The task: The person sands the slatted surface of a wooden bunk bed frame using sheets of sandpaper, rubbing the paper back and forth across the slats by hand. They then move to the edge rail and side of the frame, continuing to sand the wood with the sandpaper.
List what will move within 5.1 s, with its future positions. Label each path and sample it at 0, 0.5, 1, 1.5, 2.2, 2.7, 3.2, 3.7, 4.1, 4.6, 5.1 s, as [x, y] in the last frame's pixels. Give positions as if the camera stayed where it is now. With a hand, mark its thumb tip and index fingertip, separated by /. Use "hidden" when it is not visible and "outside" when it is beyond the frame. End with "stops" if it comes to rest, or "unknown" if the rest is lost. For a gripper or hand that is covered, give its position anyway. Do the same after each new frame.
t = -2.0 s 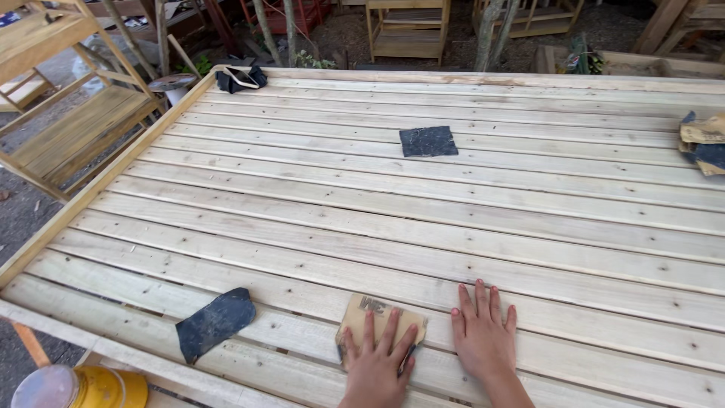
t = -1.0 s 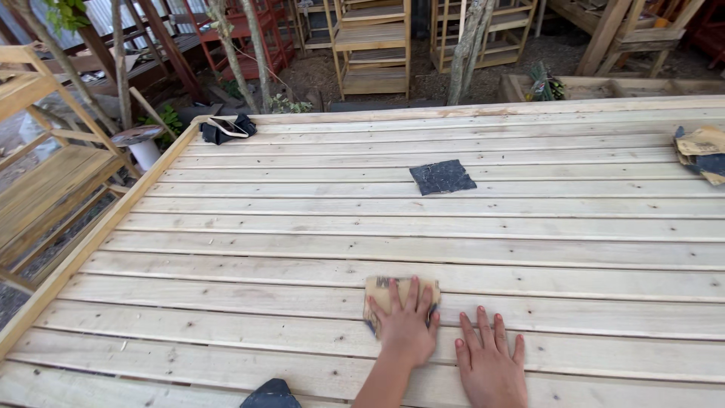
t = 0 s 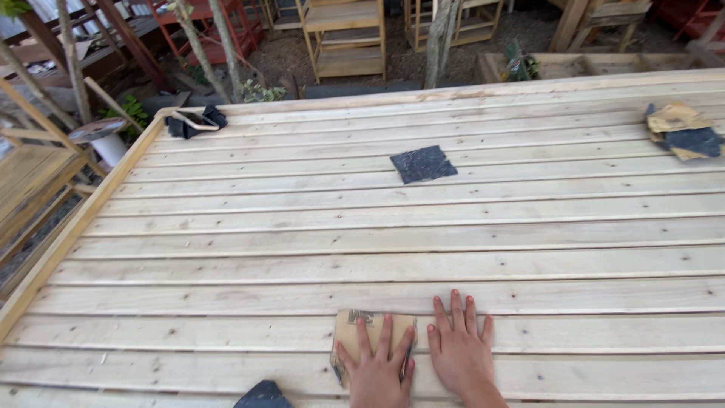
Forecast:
tan-backed 3M sandpaper sheet: [374, 348] [359, 268] [359, 308] [361, 369] [362, 355] [365, 269] [364, 318] [365, 364] [362, 270] [362, 347] [364, 340]
left hand: [412, 361]/[410, 330] [389, 270]/[380, 247] [390, 318]/[381, 290] [400, 385]/[391, 349] [399, 372]/[392, 332] [397, 278]/[389, 254] [398, 328]/[394, 299] [409, 373]/[402, 330] [394, 273]/[389, 250] [401, 354]/[395, 316] [401, 350]/[393, 312]
right hand: [431, 327]/[438, 298] [415, 307]/[419, 280] [416, 310]/[422, 284] [416, 306]/[421, 282] [416, 304]/[421, 279] [415, 303]/[420, 280] [412, 307]/[419, 283] [412, 307]/[419, 282] [409, 300]/[414, 277] [408, 324]/[415, 297] [406, 307]/[414, 284]

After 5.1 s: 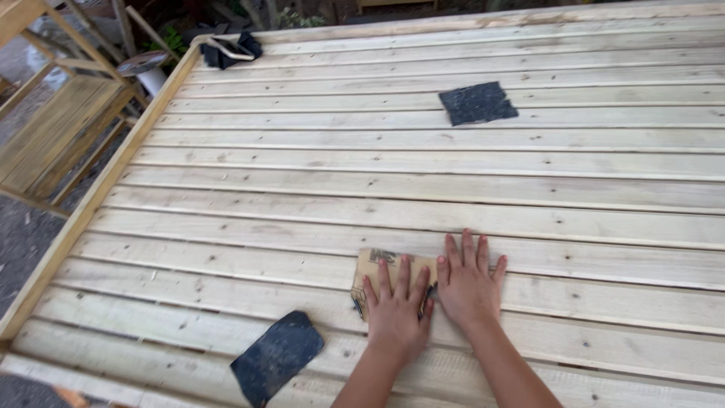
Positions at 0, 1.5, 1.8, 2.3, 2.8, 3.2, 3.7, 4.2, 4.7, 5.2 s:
tan-backed 3M sandpaper sheet: [393, 286] [397, 288] [396, 251] [396, 303] [403, 210] [402, 295] [405, 273] [406, 208] [403, 281] [403, 290]
left hand: [431, 300]/[425, 262] [431, 309]/[409, 269] [425, 264]/[406, 234] [433, 330]/[425, 291] [433, 224]/[423, 197] [444, 316]/[443, 280] [435, 300]/[433, 268] [437, 222]/[435, 198] [436, 305]/[433, 274] [442, 304]/[441, 270]
right hand: [440, 258]/[451, 235] [446, 258]/[454, 239] [445, 263]/[454, 244] [447, 257]/[455, 240] [451, 260]/[458, 240] [452, 258]/[458, 240] [454, 256]/[461, 238] [453, 260]/[460, 243] [465, 275]/[473, 246] [465, 263]/[473, 239]

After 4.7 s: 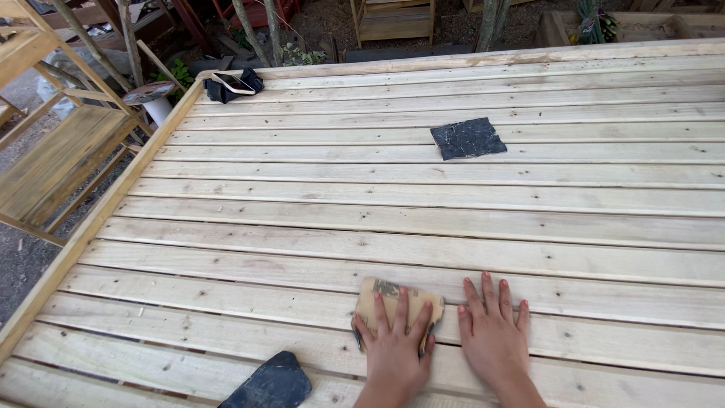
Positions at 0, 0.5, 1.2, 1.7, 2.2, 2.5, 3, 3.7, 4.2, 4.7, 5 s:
tan-backed 3M sandpaper sheet: [397, 315] [396, 326] [409, 318] [421, 232] [422, 306] [427, 236] [428, 282] [429, 315] [441, 339] [446, 241] [446, 358]
left hand: [430, 341]/[427, 308] [436, 341]/[434, 306] [445, 343]/[429, 302] [455, 238]/[444, 212] [462, 319]/[457, 283] [462, 242]/[453, 217] [467, 297]/[459, 269] [469, 339]/[465, 295] [491, 357]/[486, 318] [484, 249]/[477, 223] [493, 378]/[490, 338]
right hand: [460, 309]/[467, 278] [459, 296]/[467, 271] [468, 304]/[477, 274] [473, 299]/[483, 269] [471, 301]/[480, 276] [473, 297]/[482, 274] [474, 300]/[482, 277] [472, 295]/[481, 274] [488, 288]/[496, 268] [488, 293]/[495, 272] [507, 313]/[516, 286]

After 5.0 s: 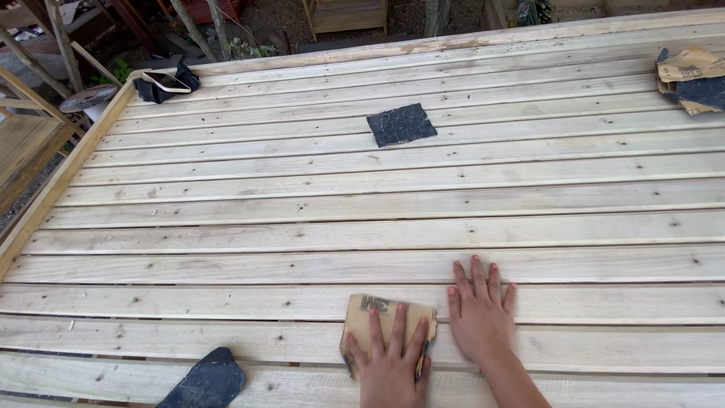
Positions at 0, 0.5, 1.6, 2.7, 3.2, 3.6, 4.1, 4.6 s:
tan-backed 3M sandpaper sheet: [387, 335] [403, 220] [405, 331] [402, 230] [396, 336] [395, 227] [412, 288] [435, 339]
left hand: [432, 348]/[427, 312] [439, 222]/[431, 198] [452, 345]/[433, 303] [444, 231]/[435, 206] [443, 345]/[436, 306] [434, 230]/[426, 205] [454, 313]/[449, 270] [482, 361]/[475, 317]
right hand: [448, 287]/[456, 262] [452, 273]/[460, 249] [453, 267]/[466, 248] [454, 269]/[463, 250] [453, 268]/[462, 249] [455, 265]/[465, 247] [459, 262]/[467, 245] [491, 292]/[500, 269]

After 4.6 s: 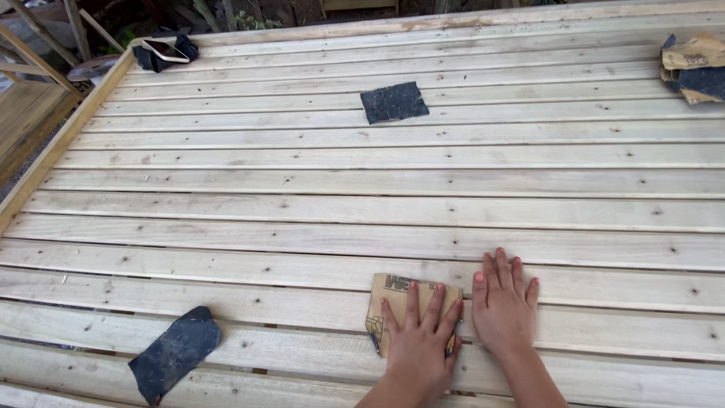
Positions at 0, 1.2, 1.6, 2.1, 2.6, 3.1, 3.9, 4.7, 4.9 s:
tan-backed 3M sandpaper sheet: [413, 315] [413, 241] [384, 352] [386, 282] [346, 257] [304, 347] [296, 333] [319, 253] [326, 180]
left hand: [457, 338]/[455, 296] [458, 245]/[449, 215] [435, 361]/[434, 322] [426, 291]/[418, 256] [377, 265]/[376, 238] [344, 357]/[327, 318] [335, 341]/[317, 301] [348, 261]/[339, 234] [354, 176]/[344, 156]
right hand: [474, 274]/[486, 252] [470, 270]/[482, 250] [469, 279]/[482, 256] [459, 279]/[475, 256] [401, 279]/[415, 254] [409, 275]/[425, 251] [404, 278]/[419, 254] [382, 264]/[397, 236] [379, 241]/[395, 213]

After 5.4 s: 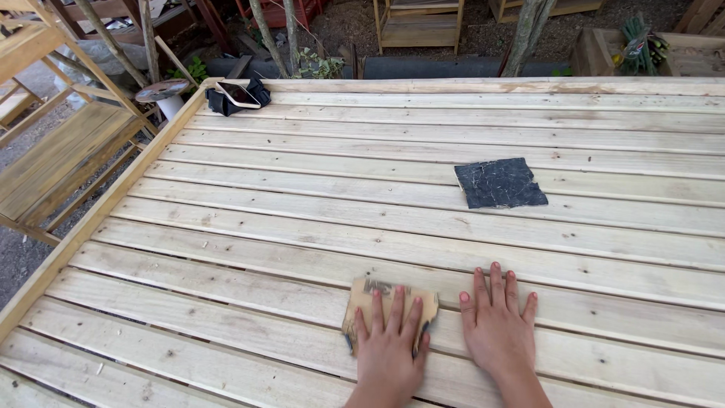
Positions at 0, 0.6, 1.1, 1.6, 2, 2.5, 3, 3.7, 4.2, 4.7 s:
tan-backed 3M sandpaper sheet: [389, 317] [390, 335] [391, 242] [392, 248] [394, 317] [401, 221] [393, 265] [413, 290] [414, 228] [394, 300]
left hand: [426, 329]/[415, 285] [427, 348]/[416, 305] [425, 246]/[409, 218] [421, 260]/[400, 233] [429, 342]/[406, 297] [431, 230]/[429, 207] [393, 300]/[394, 284] [412, 320]/[421, 273] [428, 245]/[416, 215] [427, 323]/[414, 283]
right hand: [464, 296]/[481, 270] [464, 293]/[480, 268] [464, 292]/[480, 266] [466, 293]/[481, 269] [465, 290]/[479, 266] [468, 291]/[481, 267] [460, 283]/[476, 258] [443, 315]/[431, 292] [452, 302]/[460, 276] [451, 305]/[460, 276]

